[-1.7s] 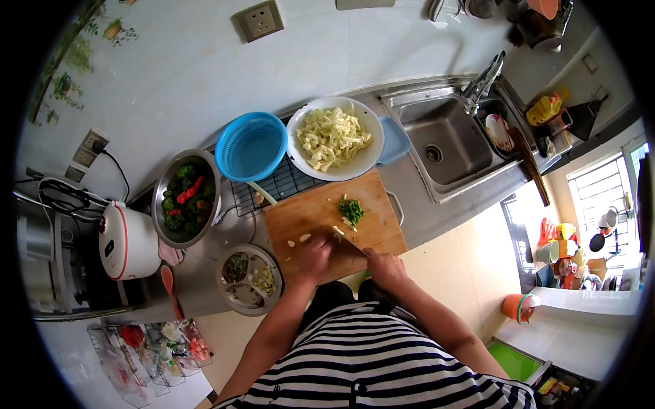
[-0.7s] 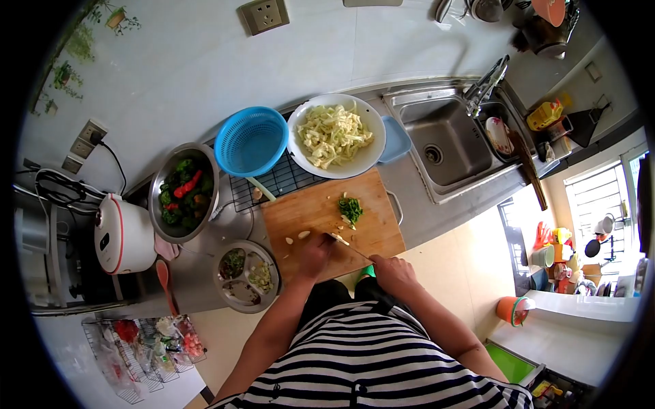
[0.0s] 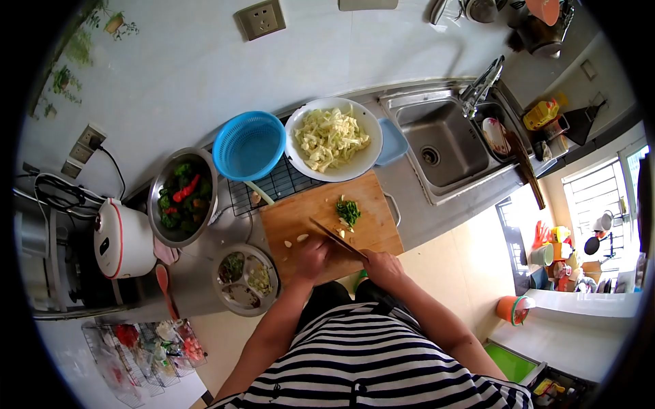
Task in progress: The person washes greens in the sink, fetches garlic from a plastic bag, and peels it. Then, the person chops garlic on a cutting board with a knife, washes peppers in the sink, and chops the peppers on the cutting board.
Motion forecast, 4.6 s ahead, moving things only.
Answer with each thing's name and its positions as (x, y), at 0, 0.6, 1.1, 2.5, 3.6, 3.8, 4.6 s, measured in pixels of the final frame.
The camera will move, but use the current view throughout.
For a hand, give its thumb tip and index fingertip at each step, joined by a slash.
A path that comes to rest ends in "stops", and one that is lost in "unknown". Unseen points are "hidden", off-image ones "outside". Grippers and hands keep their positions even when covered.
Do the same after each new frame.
cleaver with wooden handle: (339, 240) (342, 242) (343, 236) (343, 254) (350, 240) (351, 250) (354, 239)
peeled garlic clove: (288, 243) (288, 243) (288, 243) (333, 235) stops
right hand: (364, 260)/(363, 253) (371, 264)/(369, 262) (369, 260)/(369, 257) (374, 264)/(370, 257) (376, 264)/(373, 257) (380, 273)/(379, 269) (377, 263)/(378, 262)

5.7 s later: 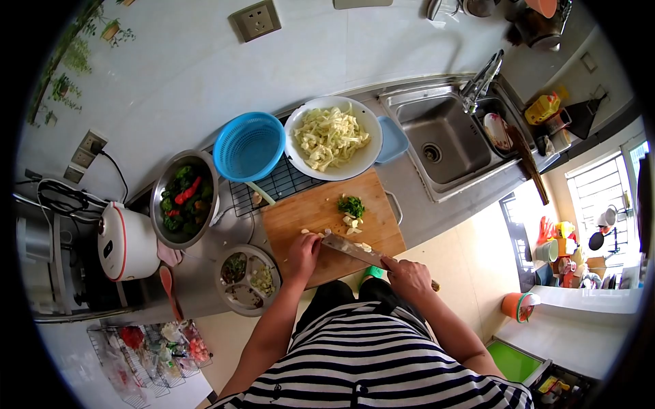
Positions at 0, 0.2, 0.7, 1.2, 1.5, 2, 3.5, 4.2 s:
cleaver with wooden handle: (353, 251) (349, 250) (358, 257) (368, 239) (362, 245) (348, 250) stops
peeled garlic clove: (321, 235) (319, 235) (327, 234) (330, 239) (340, 233) (340, 233) (342, 231) hidden
left hand: (318, 243)/(319, 238) (316, 241)/(315, 236) (325, 235)/(322, 233) (327, 243)/(326, 241) (335, 241)/(338, 236) (333, 245)/(335, 239) (322, 252)/(325, 246) (301, 250)/(303, 242)
right hand: (392, 271)/(387, 262) (387, 271)/(381, 262) (389, 275)/(384, 270) (395, 265)/(395, 262) (389, 269)/(385, 262) (381, 266)/(376, 259) (382, 268)/(380, 263) (377, 268)/(376, 265)

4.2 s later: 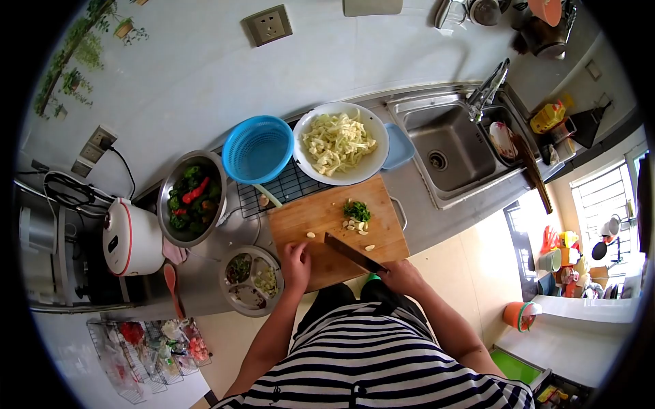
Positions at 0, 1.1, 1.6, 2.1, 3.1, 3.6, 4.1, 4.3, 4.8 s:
cleaver with wooden handle: (353, 254) (376, 245) (382, 243) (367, 257) (364, 254) (363, 254) stops
peeled garlic clove: (310, 234) (310, 234) (310, 234) (310, 235) (339, 237) stops
left hand: (306, 252)/(308, 245) (355, 241)/(350, 223) (368, 242)/(367, 226) (306, 232)/(305, 222) (337, 246)/(337, 241) stops
right hand: (380, 273)/(379, 270) (397, 259)/(391, 245) (399, 256)/(394, 242) (400, 270)/(397, 263) (389, 273)/(392, 271) stops

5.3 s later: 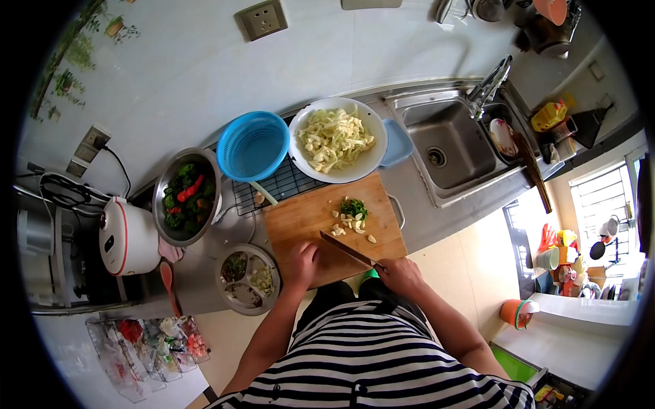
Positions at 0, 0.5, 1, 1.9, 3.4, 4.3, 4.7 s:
cleaver with wooden handle: (348, 249) (360, 236) (320, 228) (314, 226) stops
scrap of garlic skin: (296, 250) (296, 250) (294, 256) (323, 252) hidden hidden hidden
left hand: (317, 252)/(317, 247) (286, 252)/(284, 246) (289, 258)/(287, 257) (317, 256)/(317, 252) (381, 252)/(378, 249) (318, 263)/(316, 257) (194, 229)/(191, 224)
right hand: (379, 268)/(381, 267) (383, 258)/(388, 257) (341, 257)/(338, 239) (329, 255)/(331, 248) (463, 133)/(466, 136) (395, 191)/(393, 190) (343, 226)/(342, 222)

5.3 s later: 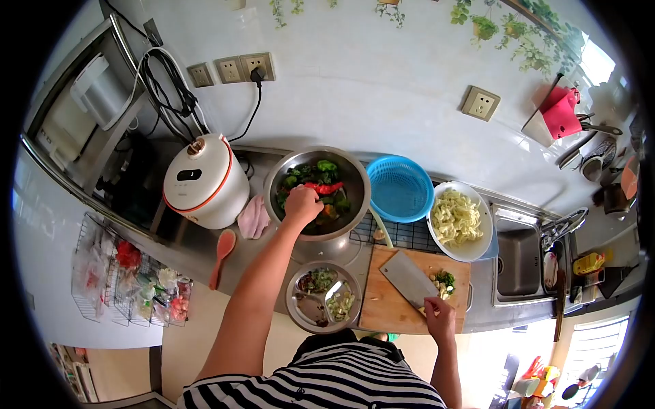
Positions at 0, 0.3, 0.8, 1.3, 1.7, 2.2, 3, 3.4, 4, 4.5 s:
green pepper: (310, 194) (312, 191) (284, 210) (275, 218) (294, 209) (302, 212) (283, 221) (307, 218) (465, 277) (514, 306)
green pepper: (341, 204) (341, 204) (341, 204) (335, 202) (333, 200) (317, 216) (300, 226) (315, 227) (467, 288) (514, 315)
long red pepper: (325, 188) (325, 188) (325, 188) (325, 188) (325, 188) (325, 188) (318, 194) (330, 209) (472, 283) (519, 313)
left hand: (319, 203)/(314, 200) (306, 193)/(302, 186) (290, 214)/(287, 205) (279, 221)/(275, 208) (294, 211)/(295, 200) (305, 213)/(308, 205) (294, 218)/(293, 210) (305, 213)/(310, 204) (467, 276)/(475, 268) (520, 307)/(520, 303)
right hand: (428, 304)/(428, 300) (425, 297)/(425, 292) (373, 231)/(372, 228) (346, 212)/(344, 198) (346, 200)/(337, 193) (318, 203)/(317, 199) (334, 198)/(334, 191) (355, 224)/(355, 214) (468, 305)/(476, 301) (521, 331)/(522, 327)

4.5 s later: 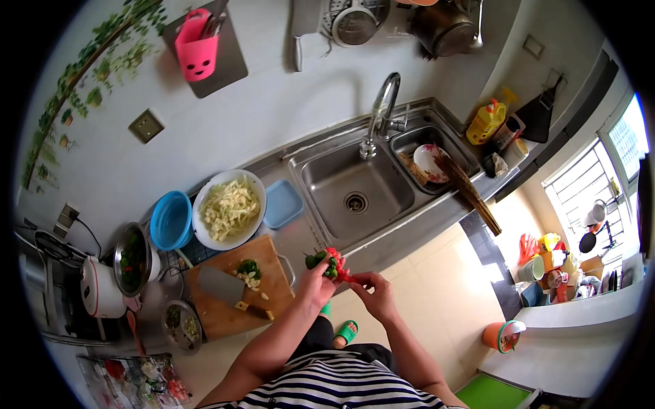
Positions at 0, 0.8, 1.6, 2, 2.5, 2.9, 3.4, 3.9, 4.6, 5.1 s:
green pepper: (316, 261) (345, 186) (349, 185) (341, 194) (341, 192) (343, 192) (351, 194) (348, 195) (347, 196) (360, 185)
green pepper: (330, 270) (357, 185) (363, 180) (353, 189) (352, 188) (354, 187) (363, 191) (360, 193) (353, 182) (373, 175)
long red pepper: (338, 264) (363, 185) (361, 178) (348, 187) (351, 184) (351, 184) (359, 185) (359, 179) (360, 177) (380, 179)
left hand: (328, 257)/(331, 251) (352, 178)/(354, 177) (357, 177)/(354, 177) (348, 187)/(344, 187) (348, 186)/(347, 186) (350, 185)/(346, 184) (357, 188)/(358, 191) (353, 189)/(357, 192) (354, 192)/(349, 189) (362, 177)/(365, 181)
right hand: (352, 285)/(355, 277) (417, 141)/(417, 142) (405, 119)/(407, 125) (356, 192)/(357, 195) (359, 184)/(361, 189) (358, 183)/(360, 186) (357, 185)/(362, 190) (352, 178)/(355, 181) (355, 180)/(354, 178) (373, 165)/(368, 167)

